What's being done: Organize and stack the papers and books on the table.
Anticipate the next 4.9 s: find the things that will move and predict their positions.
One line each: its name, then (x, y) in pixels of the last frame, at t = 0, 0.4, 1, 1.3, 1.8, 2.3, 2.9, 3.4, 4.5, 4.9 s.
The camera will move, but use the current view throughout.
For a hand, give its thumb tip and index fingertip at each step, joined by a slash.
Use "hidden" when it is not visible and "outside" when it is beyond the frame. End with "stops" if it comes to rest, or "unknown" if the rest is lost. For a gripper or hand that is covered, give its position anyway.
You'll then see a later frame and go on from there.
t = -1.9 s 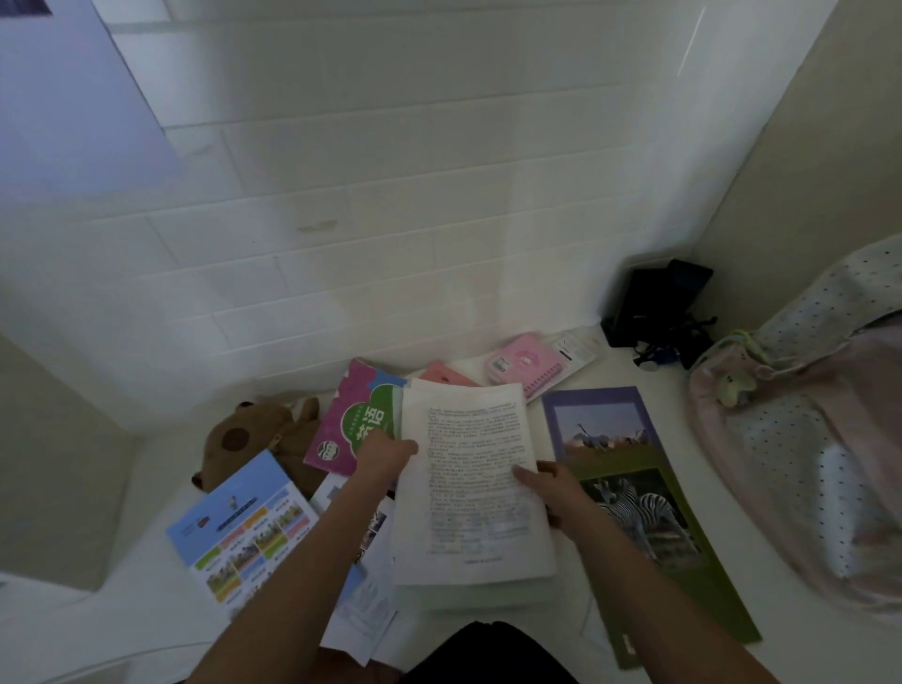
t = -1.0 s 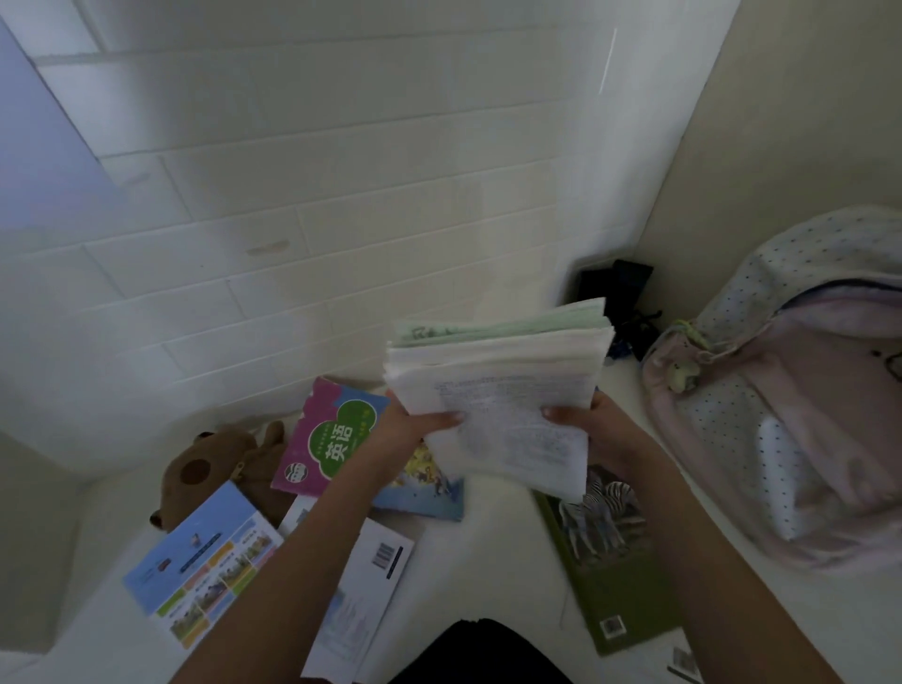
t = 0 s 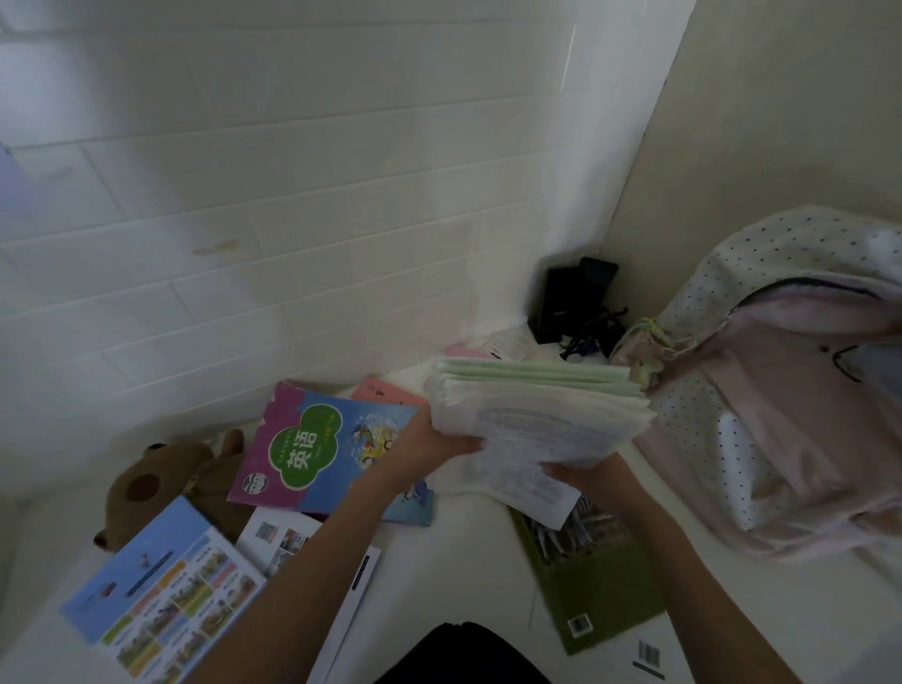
stack of printed papers: (528, 430) (527, 438) (535, 412) (530, 440) (527, 432) (560, 434) (522, 485) (533, 490) (513, 526) (516, 516)
green zebra book: (585, 564) (585, 564) (585, 564) (585, 564) (585, 564) (585, 564) (585, 564) (585, 564) (647, 530) (672, 490)
right hand: (542, 466)/(555, 440) (534, 478)/(548, 463) (544, 400)/(559, 414) (557, 404)/(560, 392) (546, 432)/(561, 424) (552, 454)/(568, 451) (544, 475)/(549, 463) (566, 499)/(564, 497) (592, 526)/(620, 520) (651, 456)/(641, 466)

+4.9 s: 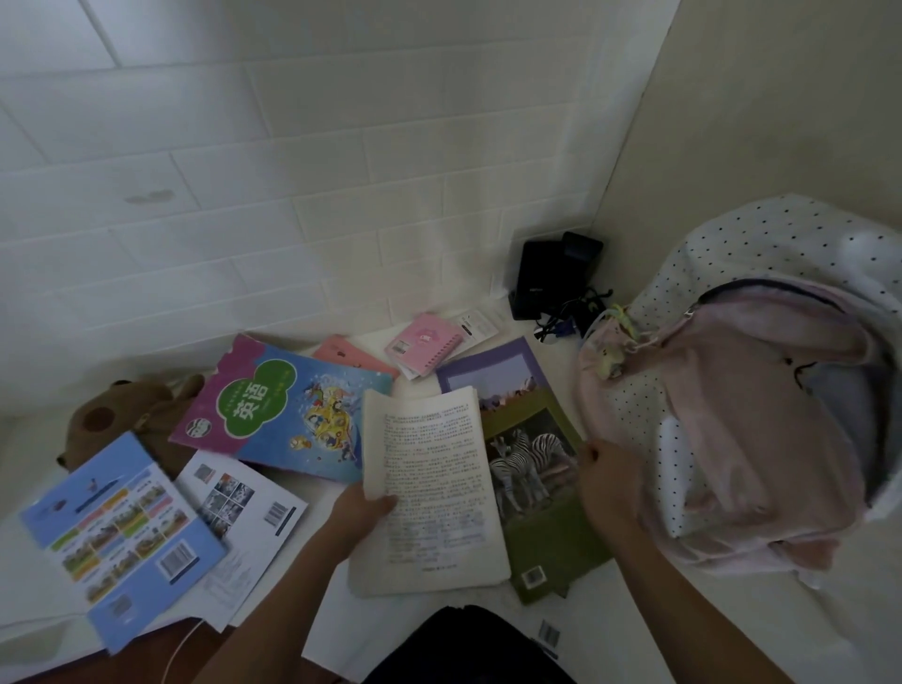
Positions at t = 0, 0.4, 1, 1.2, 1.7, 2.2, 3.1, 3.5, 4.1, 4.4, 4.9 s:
stack of printed papers: (428, 491) (434, 488) (437, 483) (424, 484) (429, 486) (449, 539) (449, 539) (449, 539) (449, 539) (449, 539) (415, 404)
green zebra book: (543, 494) (549, 493) (542, 443) (531, 449) (528, 442) (540, 467) hidden hidden hidden hidden hidden
bird book with purple back cover: (490, 374) (490, 374) (490, 374) (490, 374) (498, 361) (493, 392) (477, 418) (445, 452) (428, 507) (424, 510) (421, 524)
left hand: (403, 501)/(390, 490) (402, 501)/(396, 491) (410, 498)/(393, 494) (381, 495)/(365, 488) (389, 503)/(366, 500) (480, 375)/(479, 386) (440, 398)/(434, 373) (421, 450)/(414, 427) (405, 481)/(374, 446) (381, 495)/(337, 485) (403, 497)/(390, 493)
right hand: (589, 449)/(578, 458) (532, 482)/(569, 443) (550, 416)/(563, 417) (524, 431)/(551, 411) (511, 415)/(522, 426) (485, 393)/(490, 397) (489, 396)/(489, 385) (465, 441)/(466, 427) (450, 480)/(483, 431) (467, 470)/(489, 451) (451, 478)/(457, 463)

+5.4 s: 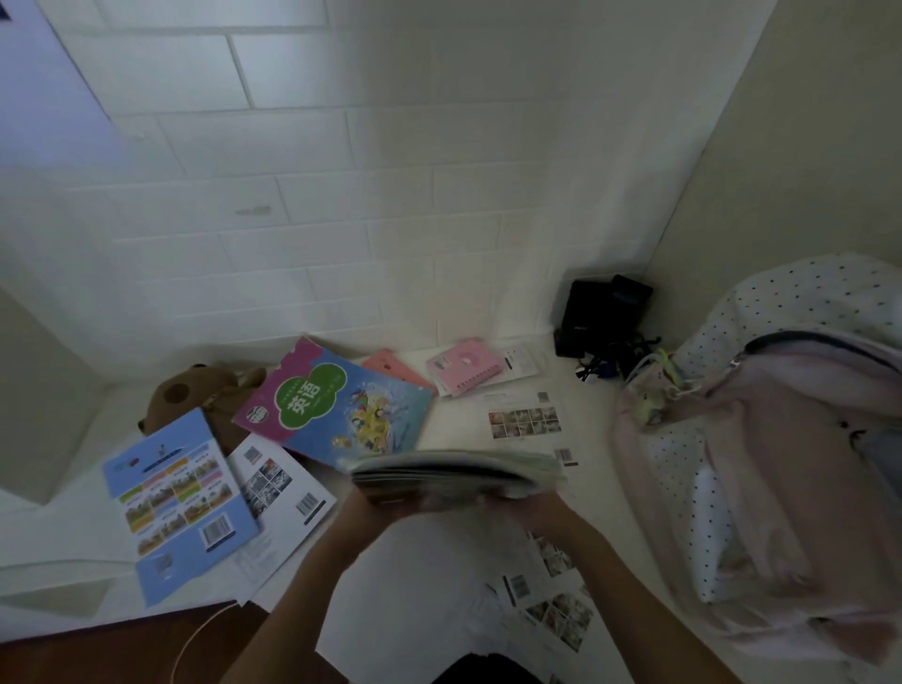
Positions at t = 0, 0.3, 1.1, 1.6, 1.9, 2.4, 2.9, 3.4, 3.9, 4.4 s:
stack of printed papers: (465, 463) (440, 384) (470, 429) (453, 421) (453, 421) hidden hidden hidden hidden hidden
bird book with purple back cover: (437, 482) (432, 500) (471, 528) (459, 536) (459, 536) (459, 536) (459, 536) (459, 536) hidden hidden
blue and magenta English textbook: (335, 405) (335, 405) (335, 405) (327, 403) (326, 391) (386, 384) (462, 449) (480, 474) (484, 535) (476, 514)
blue idiom storybook: (179, 503) (179, 503) (179, 503) (179, 503) (179, 503) (179, 503) (179, 503) (179, 503) (179, 503) (162, 534)
left hand: (426, 511)/(420, 479) (418, 504)/(403, 488) (432, 497)/(406, 512) (355, 443)/(359, 448) (340, 417)/(336, 421) (343, 382)/(351, 387) (428, 460)/(428, 425) (455, 464)/(452, 435) (398, 501)/(388, 500) (256, 497)/(188, 494)
right hand: (477, 499)/(485, 480) (468, 494)/(472, 492) (503, 515)/(548, 540) (447, 485)/(458, 513) (441, 472)/(446, 497) (489, 386)/(450, 380) (489, 456)/(490, 433) (514, 454)/(518, 446) (525, 515)/(555, 507) (450, 495)/(467, 478)

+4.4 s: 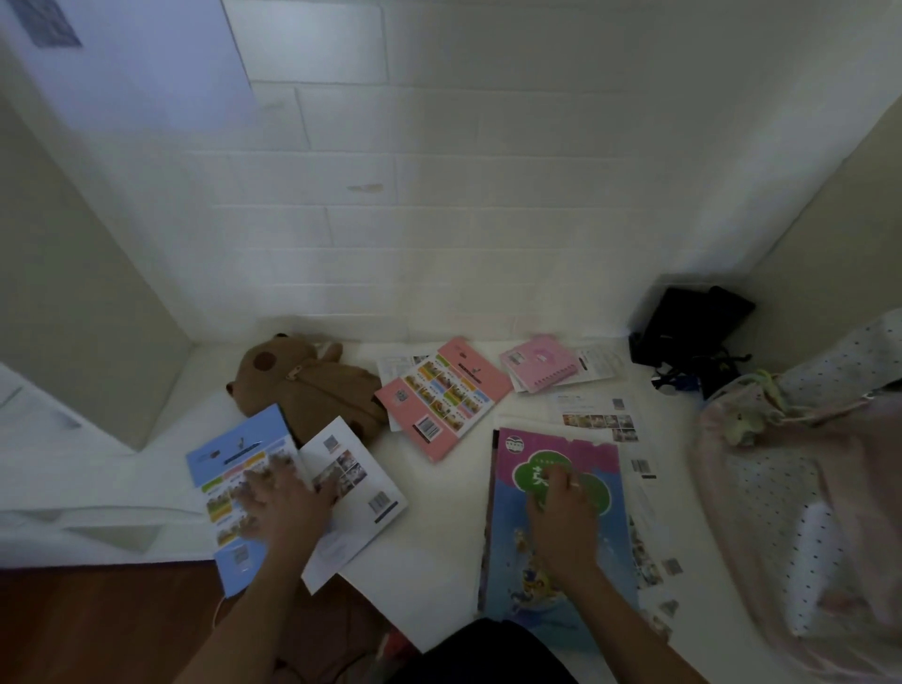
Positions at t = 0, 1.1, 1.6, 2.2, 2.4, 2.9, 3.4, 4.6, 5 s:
blue idiom storybook: (254, 496) (238, 429) (308, 339) (356, 389) (357, 389) (387, 378) (427, 364) hidden hidden
thin white-backed picture booklet: (342, 496) (344, 476) (326, 424) (299, 377) (299, 376) (309, 372) (347, 380) stops
pink idiom storybook: (444, 398) (444, 398) (445, 387) (452, 384) (464, 340) (367, 385) (431, 402) (559, 548) (563, 553)
small pink spiral notebook: (540, 362) (540, 362) (540, 362) (540, 362) (548, 326) (553, 369) stops
left hand: (337, 471)/(273, 461) (217, 409)/(220, 413) (284, 336)/(288, 330) (337, 395)/(335, 381) (338, 395)/(336, 381) (358, 370)/(363, 374) (405, 422)/(416, 399) (548, 530)/(518, 514) (518, 498)/(472, 493)
right hand: (529, 493)/(546, 478) (368, 465)/(383, 441) (393, 409)/(404, 404) (455, 407)/(449, 415) (440, 368)/(437, 384) (330, 415)/(334, 411) (438, 402)/(445, 379) (591, 514)/(619, 512) (611, 529)/(638, 537)

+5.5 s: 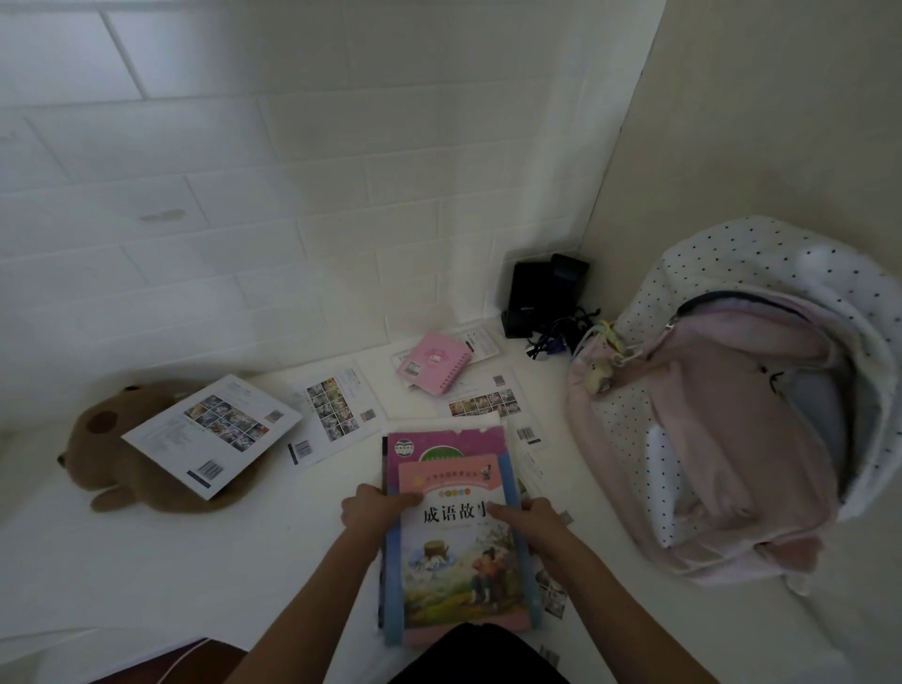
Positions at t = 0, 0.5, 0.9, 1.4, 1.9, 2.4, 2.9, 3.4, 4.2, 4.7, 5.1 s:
stack of printed papers: (444, 424) (454, 427) (409, 420) (319, 407) stops
blue and magenta English textbook: (445, 451) (449, 454) (408, 451) (321, 432) (313, 429) stops
pink idiom storybook: (461, 547) (452, 558) (419, 556) (342, 526) (340, 514) stops
thin white-backed picture booklet: (540, 511) (540, 511) (540, 511) (498, 518) (493, 525) (495, 533) (498, 535) (497, 538) (493, 544) (492, 541) (496, 519)
White Snake picture booklet: (552, 606) (552, 606) (552, 606) (552, 606) (552, 606) (552, 606) (552, 606) (552, 606) (552, 606) (482, 634) (481, 616)
left hand: (426, 492)/(394, 505) (416, 500)/(402, 507) (396, 495)/(367, 492) (322, 466)/(285, 475) (447, 538)/(452, 472) (461, 553)/(463, 468) (465, 552)/(464, 468) (468, 632)/(471, 498) (464, 631)/(467, 500) (466, 630)/(465, 501) (478, 602)/(468, 490)
right hand: (482, 503)/(503, 514) (474, 508)/(482, 507) (446, 497)/(461, 497) (484, 491)/(513, 463) (505, 532)/(581, 495) (506, 537)/(565, 512) (523, 558)/(587, 536) (527, 547)/(577, 551) (538, 569)/(585, 590) (528, 558)/(556, 575) (539, 517)/(546, 529)

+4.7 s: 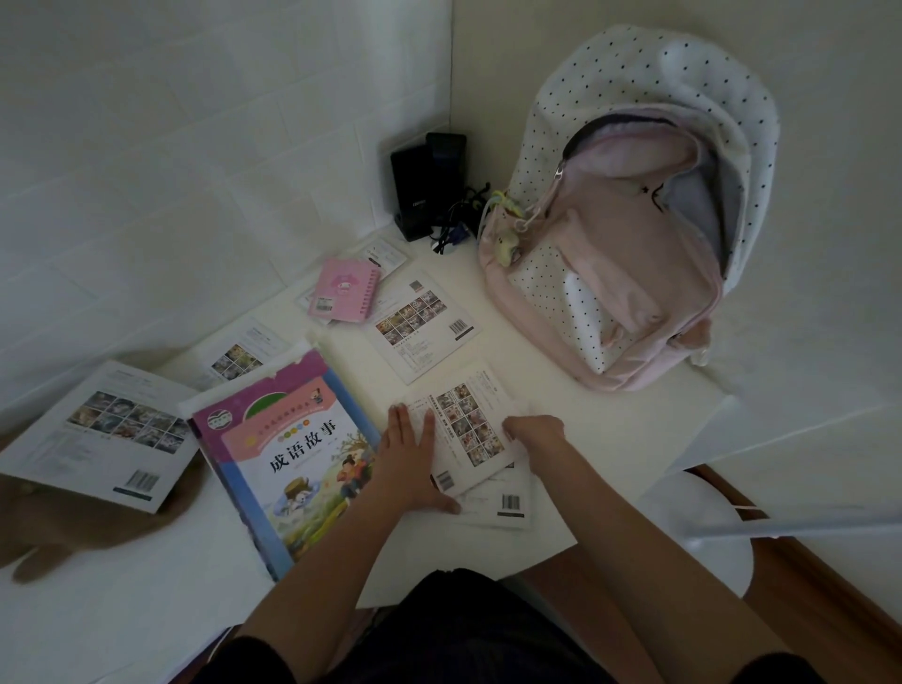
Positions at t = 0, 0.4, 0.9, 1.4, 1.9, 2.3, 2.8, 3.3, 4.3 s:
thin white-backed picture booklet: (462, 429) (459, 409) (453, 363) hidden hidden hidden hidden hidden hidden
White Snake picture booklet: (490, 494) (490, 472) (461, 371) (446, 336) (320, 360) (315, 349) (307, 347) (242, 354) hidden
Nuwa picture booklet: (417, 324) (417, 324) (417, 324) (417, 324) (417, 324) (418, 321) (391, 319) (327, 372) (272, 351)
small pink spiral notebook: (344, 290) (344, 290) (344, 290) (344, 290) (344, 290) (344, 290) (337, 291) (320, 286) (320, 286)
left hand: (465, 506)/(426, 406) (468, 480)/(425, 396) (431, 361)/(442, 367) (374, 338)/(423, 339) (296, 373)/(303, 393) (291, 385)/(298, 406) (288, 391)/(299, 413) (273, 371)/(295, 402) (245, 368)/(263, 383)
right hand: (497, 429)/(523, 433) (496, 391)/(505, 399) (475, 302)/(480, 324) (401, 361)/(395, 325) (452, 375)/(466, 342) (443, 341)/(479, 310) (436, 319)/(430, 306) (307, 423)/(298, 392) (297, 317)/(295, 303)

